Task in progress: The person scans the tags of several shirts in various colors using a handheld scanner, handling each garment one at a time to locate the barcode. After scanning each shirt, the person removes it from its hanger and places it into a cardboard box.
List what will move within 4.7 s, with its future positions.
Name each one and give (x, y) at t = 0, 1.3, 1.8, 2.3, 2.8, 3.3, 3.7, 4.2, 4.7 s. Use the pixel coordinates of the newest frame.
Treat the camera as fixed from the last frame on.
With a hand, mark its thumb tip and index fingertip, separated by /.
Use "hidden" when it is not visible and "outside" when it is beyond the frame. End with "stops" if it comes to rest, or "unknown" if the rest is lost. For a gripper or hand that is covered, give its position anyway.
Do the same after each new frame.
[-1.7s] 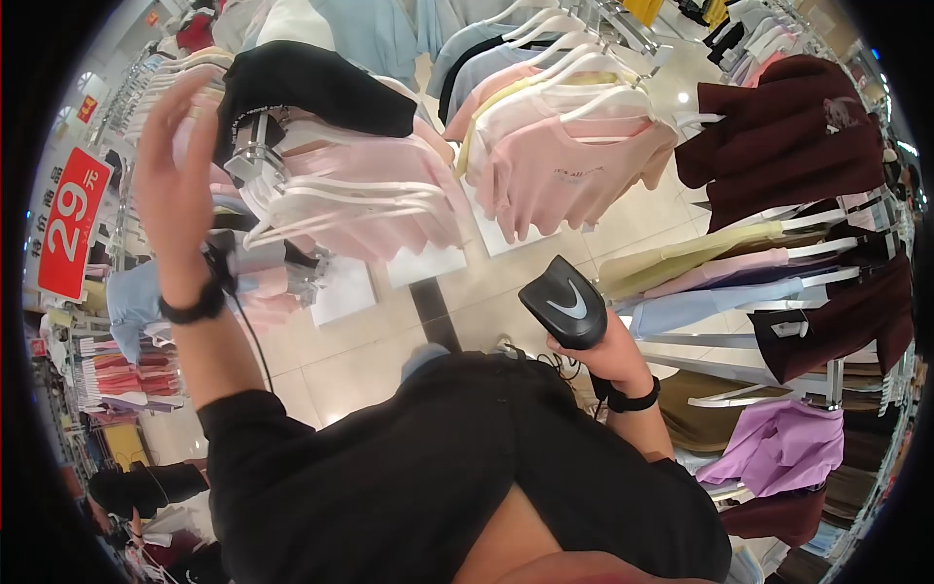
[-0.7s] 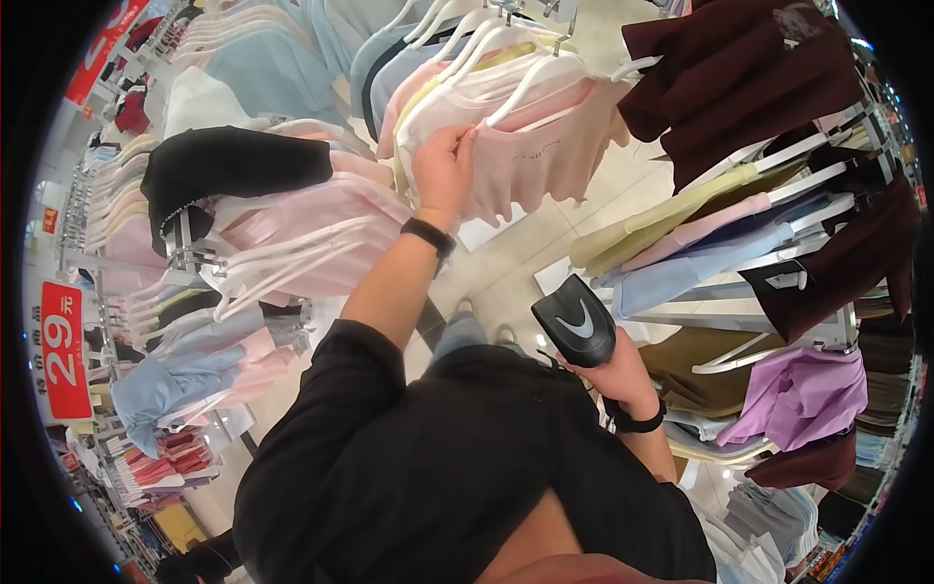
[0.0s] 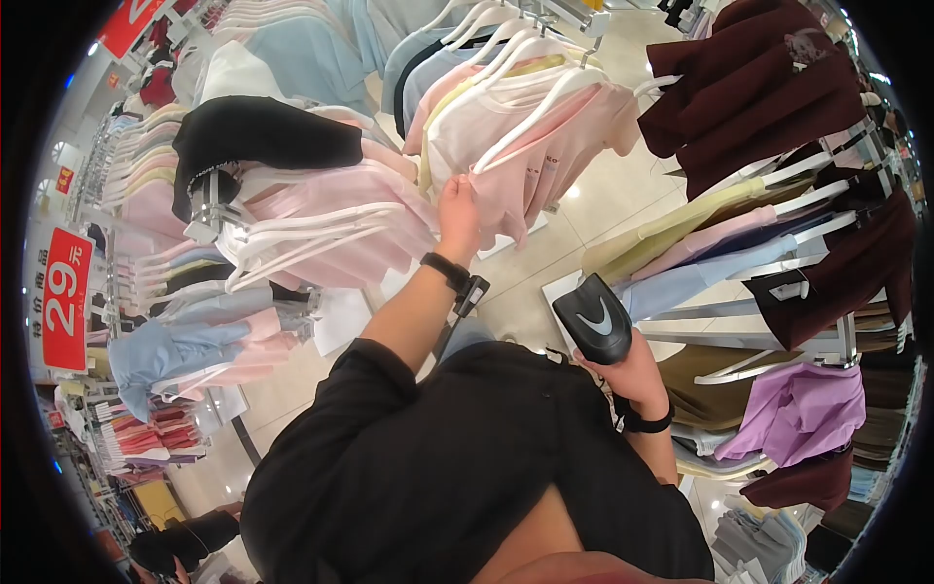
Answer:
black handheld barcode scanner: (594, 318) (524, 332) (470, 381) (382, 422) (386, 408) (394, 417) (433, 392) (482, 338) (463, 327)
pink T-shirt with small lettering: (547, 164) (423, 390) (413, 346) (334, 370) (196, 425) (173, 485) (222, 414) (356, 380) (361, 355)
left hand: (462, 176)/(475, 179) (341, 395)/(368, 382) (385, 334)/(402, 339) (368, 401)/(364, 360) (199, 413)/(206, 374) (142, 456)/(131, 419) (164, 422)/(160, 375) (355, 366)/(366, 343) (400, 368)/(403, 344)
right hand: (577, 357)/(584, 326) (518, 366)/(500, 293) (471, 423)/(436, 351) (391, 462)/(349, 397) (382, 441)/(370, 398) (402, 453)/(363, 391) (444, 436)/(409, 388) (483, 394)/(452, 339) (457, 378)/(446, 328)

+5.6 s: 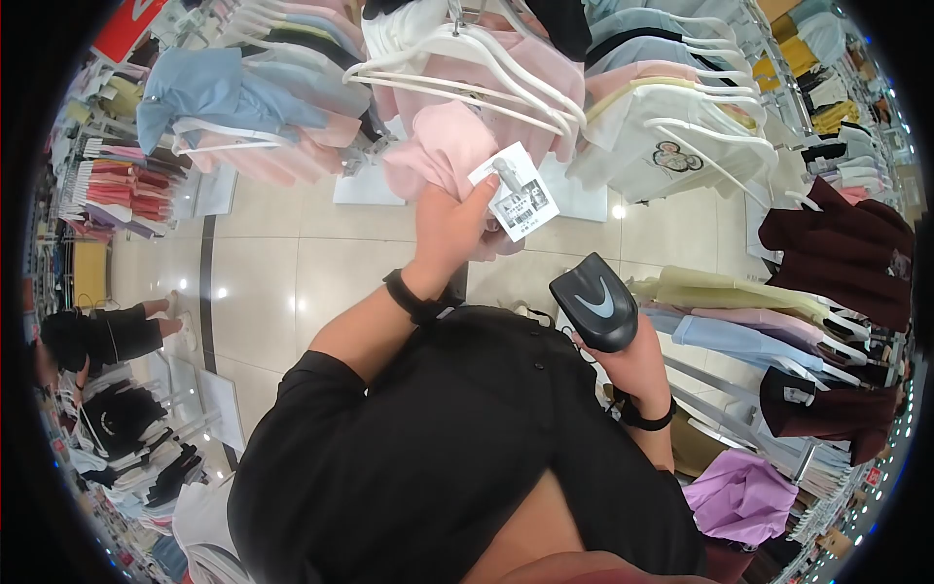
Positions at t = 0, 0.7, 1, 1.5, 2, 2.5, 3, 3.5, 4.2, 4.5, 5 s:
black handheld barcode scanner: (594, 302) (594, 309) (596, 313) (623, 308) (625, 331) (585, 310) (662, 322) (754, 360) (759, 344) (760, 340) (747, 339)
pink T-shirt with small lettering: (442, 149) (443, 153) (447, 152) (479, 171) (597, 256) (531, 244) (563, 203) (681, 10) (701, 32) (692, 40) (694, 29)
left hand: (494, 182)/(496, 167) (496, 187)/(497, 172) (500, 187)/(503, 172) (492, 191)/(498, 185) (557, 330)/(592, 312) (507, 320)/(514, 192) (556, 197)/(558, 153) unknown
right hand: (577, 337)/(587, 311) (577, 342)/(590, 317) (586, 351)/(595, 312) (599, 344)/(613, 314) (609, 357)/(620, 282) (553, 352)/(568, 264) (620, 349)/(634, 288) (723, 387)/(735, 327) (745, 350)/(741, 311) (745, 348)/(737, 307) (728, 355)/(729, 314)

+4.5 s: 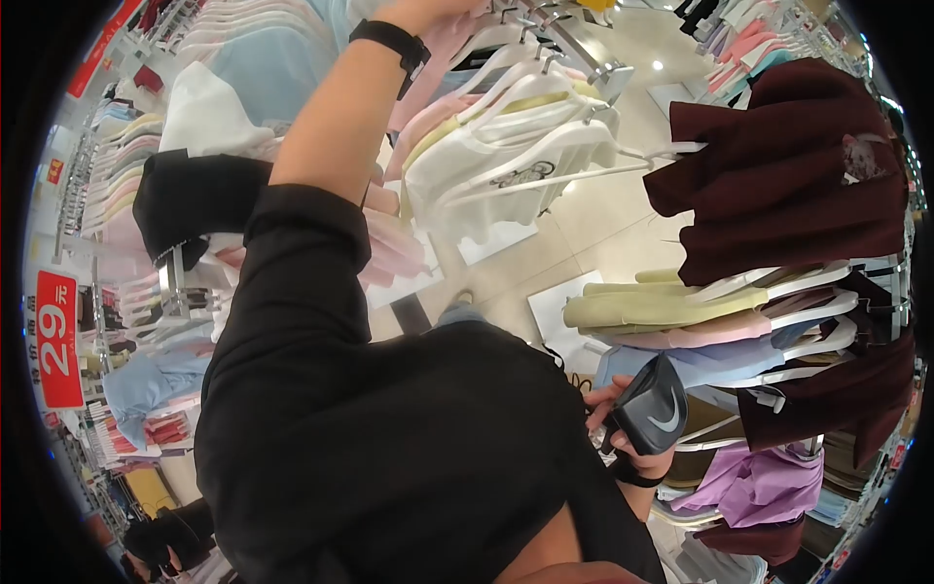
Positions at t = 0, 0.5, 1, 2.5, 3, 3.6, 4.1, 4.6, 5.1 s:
black handheld barcode scanner: (651, 406) (641, 402) (603, 404) (535, 425) (403, 505) (368, 544) (391, 513) (406, 475) (393, 461)
white T-shirt with flower print: (505, 178) (505, 178) (506, 184) (506, 352) (426, 403) (304, 388) (258, 400) (291, 372) (386, 387)
left hand: outside (479, 143)/(463, 128) (457, 146)/(456, 141) (454, 420)/(464, 417) (377, 518)/(322, 452) (260, 480)/(258, 454) (210, 526)/(207, 499) (261, 476)/(247, 450) (389, 502)/(377, 464)
right hand: (614, 444)/(615, 370) (609, 443)/(607, 382) (584, 443)/(594, 403) (520, 449)/(501, 396) (408, 539)/(387, 487) (375, 561)/(348, 516) (399, 541)/(362, 482) (413, 508)/(383, 454) (398, 491)/(387, 460)

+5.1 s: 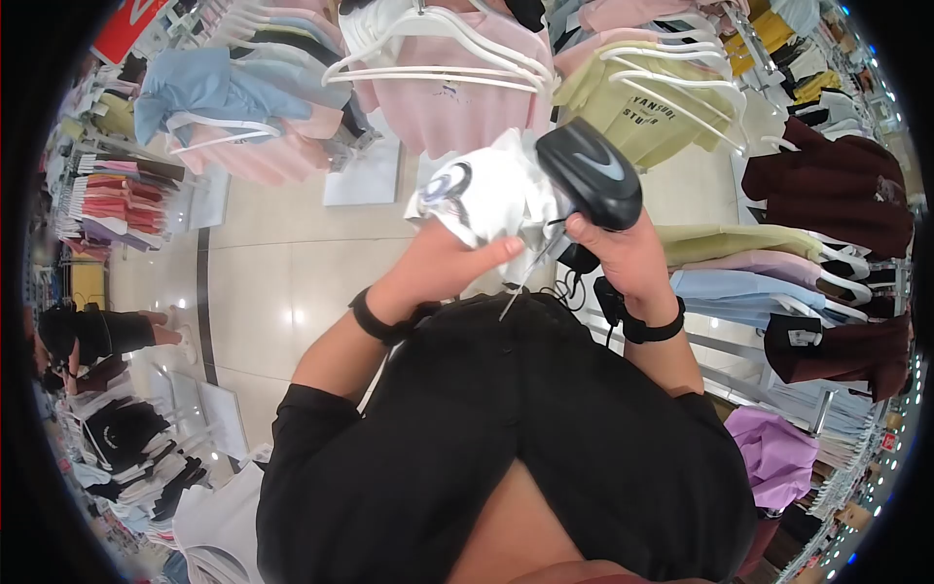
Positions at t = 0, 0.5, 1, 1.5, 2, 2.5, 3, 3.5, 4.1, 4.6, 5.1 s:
black handheld barcode scanner: (590, 175) (574, 192) (553, 250) (543, 259) (577, 251) (503, 284) (514, 253) (525, 231) (729, 214) (760, 263) (742, 230)
white T-shirt with flower print: (485, 197) (475, 192) (365, 137) (373, 135) (398, 149) (459, 260) (451, 232) (516, 204) outside (732, 40) (729, 39)
left hand: (516, 249)/(521, 204) (510, 231)/(513, 195) (393, 146)/(380, 122) (382, 141)/(372, 121) (379, 158)/(373, 139) (425, 334)/(468, 284) (373, 227)/(392, 213) (484, 265)/(507, 193) outside (767, 23)/(775, 8) (760, 34)/(761, 19)
right hand: (565, 218)/(564, 184) (552, 238)/(558, 205) (537, 296)/(549, 264) (529, 311)/(539, 279) (549, 306)/(560, 269) (490, 337)/(485, 233) (476, 295)/(511, 218) (510, 282)/(505, 187) (707, 236)/(704, 194) (734, 270)/(736, 238) (716, 243)/(718, 218)

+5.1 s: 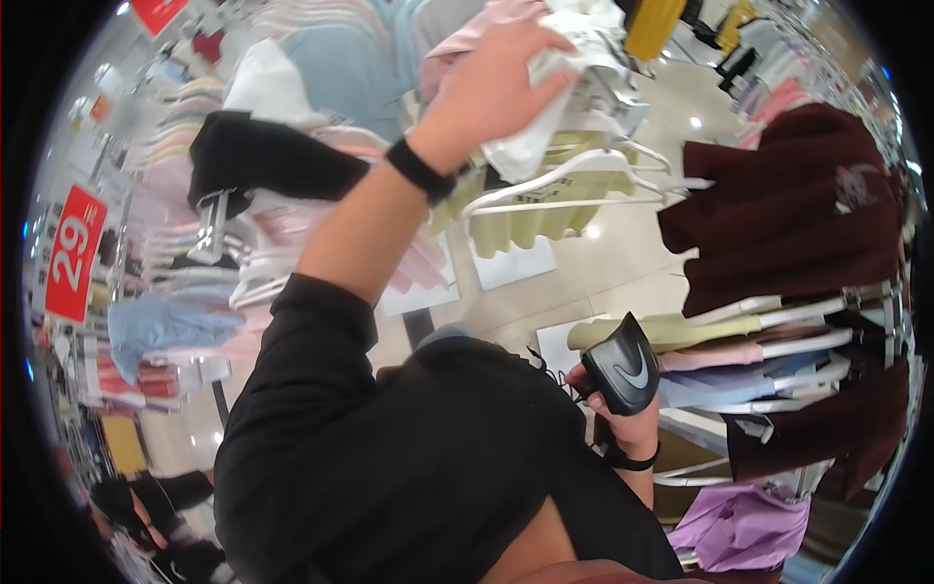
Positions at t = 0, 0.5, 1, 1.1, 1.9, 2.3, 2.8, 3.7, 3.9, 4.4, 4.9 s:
black handheld barcode scanner: (622, 365) (535, 328) (384, 357) (352, 373) (188, 402) (171, 380) (158, 387) (138, 392) (134, 385) (146, 385) (144, 395)
white T-shirt with flower print: (569, 80) (525, 89) stops
peach-pink T-shirt with dark script: (225, 344) (225, 344) (225, 344) (225, 344) (225, 344) (225, 344) (218, 346) (226, 332) (216, 327) (208, 338) (223, 342)
left hand: (572, 75)/(569, 44) (383, 368)/(382, 367) (350, 475)/(356, 482) (351, 491)/(358, 498) (262, 476)/(267, 474) (162, 417)/(158, 411) (143, 350)/(140, 340) (142, 345)/(144, 341) (142, 342)/(145, 338) (140, 349)/(146, 346) (160, 351)/(166, 347)
right hand: (579, 404)/(589, 360) (524, 364)/(528, 347) (392, 386)/(393, 377) (362, 402)/(367, 394) (198, 422)/(195, 407) (179, 394)/(171, 377) (164, 401)/(155, 381) (145, 406)/(134, 385) (141, 397)/(131, 379) (152, 394)/(146, 382) (152, 403)/(142, 389)

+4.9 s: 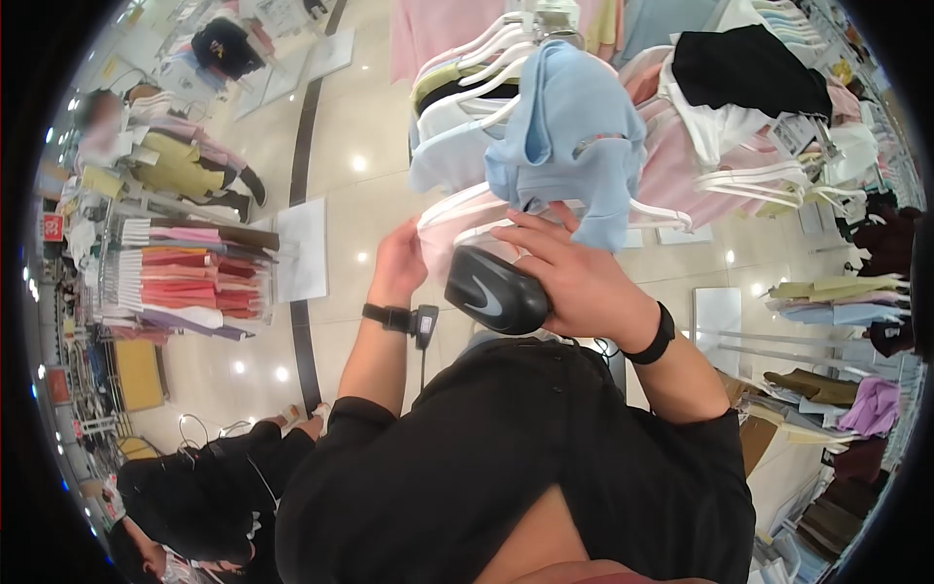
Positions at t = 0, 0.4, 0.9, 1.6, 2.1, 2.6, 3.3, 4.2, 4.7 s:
black handheld barcode scanner: (496, 291) (492, 295) (618, 332) (673, 352) (699, 362) (756, 399) (688, 380) (792, 344) (797, 357)
peach-pink T-shirt with dark script: (460, 234) (482, 239) (499, 322) (578, 327) (563, 305) (548, 282) (516, 247) (611, 265) (612, 272)
left hand: (416, 217)/(435, 211) (469, 245)/(484, 247) (516, 294)/(515, 296) (657, 326)/(663, 329) (640, 382)/(645, 316) (576, 292)/(601, 285) (533, 310)/(548, 276) (750, 385)/(747, 337) (744, 363)/(740, 340)
right hand: (536, 307)/(518, 274) (531, 311)/(504, 270) (622, 362)/(604, 312) (674, 377)/(656, 320) (689, 395)/(685, 331) (719, 418)/(739, 369) (659, 414)/(673, 351) (782, 385)/(777, 337) (790, 394)/(787, 346)

